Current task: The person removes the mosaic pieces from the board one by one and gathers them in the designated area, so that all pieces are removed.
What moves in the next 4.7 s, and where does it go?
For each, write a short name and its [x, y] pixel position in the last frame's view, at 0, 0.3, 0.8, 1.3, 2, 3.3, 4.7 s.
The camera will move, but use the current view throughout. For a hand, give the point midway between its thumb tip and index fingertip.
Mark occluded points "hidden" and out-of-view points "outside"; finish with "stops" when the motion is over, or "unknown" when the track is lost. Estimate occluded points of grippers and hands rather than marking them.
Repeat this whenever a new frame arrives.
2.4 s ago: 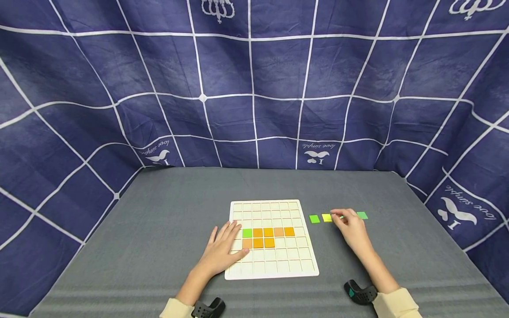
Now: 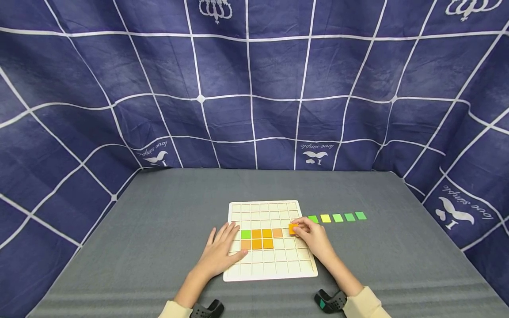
orange square tile: [293, 230] [306, 228] [316, 231] stops
right hand: [291, 229] [305, 227] [316, 229] [316, 231] [314, 228] [273, 233] [273, 235]

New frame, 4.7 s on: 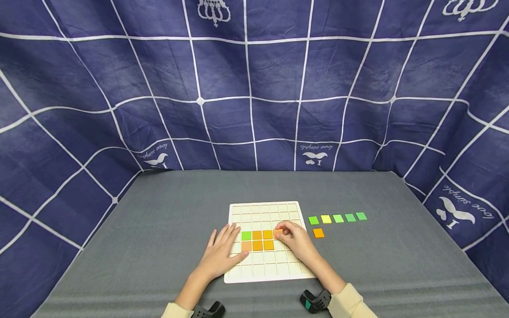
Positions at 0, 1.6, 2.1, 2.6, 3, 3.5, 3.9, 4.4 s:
peach square tile: [278, 233] [327, 228] [330, 230] stops
right hand: [273, 236] [325, 227] [329, 229] [329, 231] [328, 231] [323, 227] [296, 234] [265, 233]

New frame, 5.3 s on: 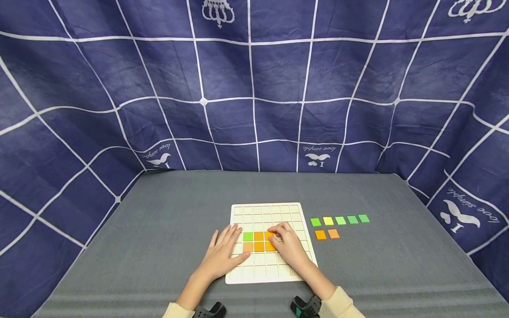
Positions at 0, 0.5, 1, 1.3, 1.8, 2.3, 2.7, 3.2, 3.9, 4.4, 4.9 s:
amber square tile: [269, 236] [269, 235] [270, 234] [270, 234] [273, 231] [296, 224] [322, 225] [346, 225] [345, 232] stops
right hand: [265, 238] [265, 238] [265, 238] [264, 238] [269, 232] [292, 223] [320, 224] [347, 223] [346, 228] stops

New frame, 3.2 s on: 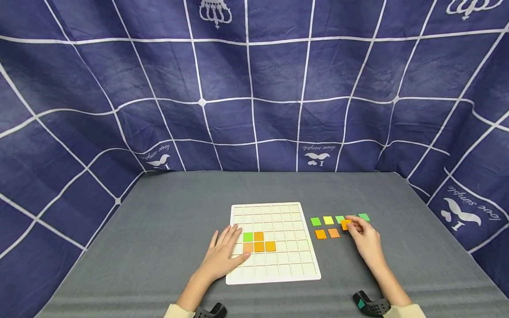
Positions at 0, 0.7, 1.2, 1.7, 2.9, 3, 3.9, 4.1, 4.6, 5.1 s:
right hand: [347, 222] [346, 228] [346, 229] [347, 230] [326, 230] [313, 235] [259, 235] stops

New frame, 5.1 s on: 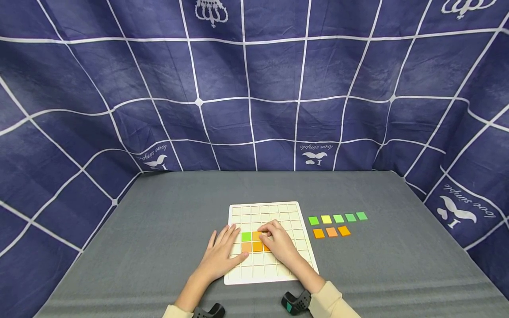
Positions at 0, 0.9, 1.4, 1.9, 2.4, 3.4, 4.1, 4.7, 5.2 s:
orange square tile: [257, 236] [258, 235] [257, 236] [258, 235] [269, 229] [335, 229] [356, 229] stops
right hand: [256, 237] [255, 239] [254, 238] [254, 235] [266, 229] [335, 226] [359, 226] stops

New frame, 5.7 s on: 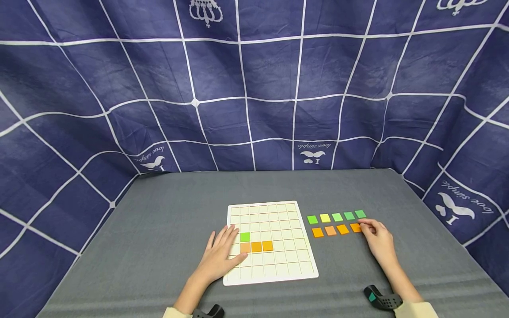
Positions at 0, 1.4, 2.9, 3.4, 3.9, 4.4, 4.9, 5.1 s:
right hand: [362, 224] [330, 229] [245, 235] [243, 236] stops

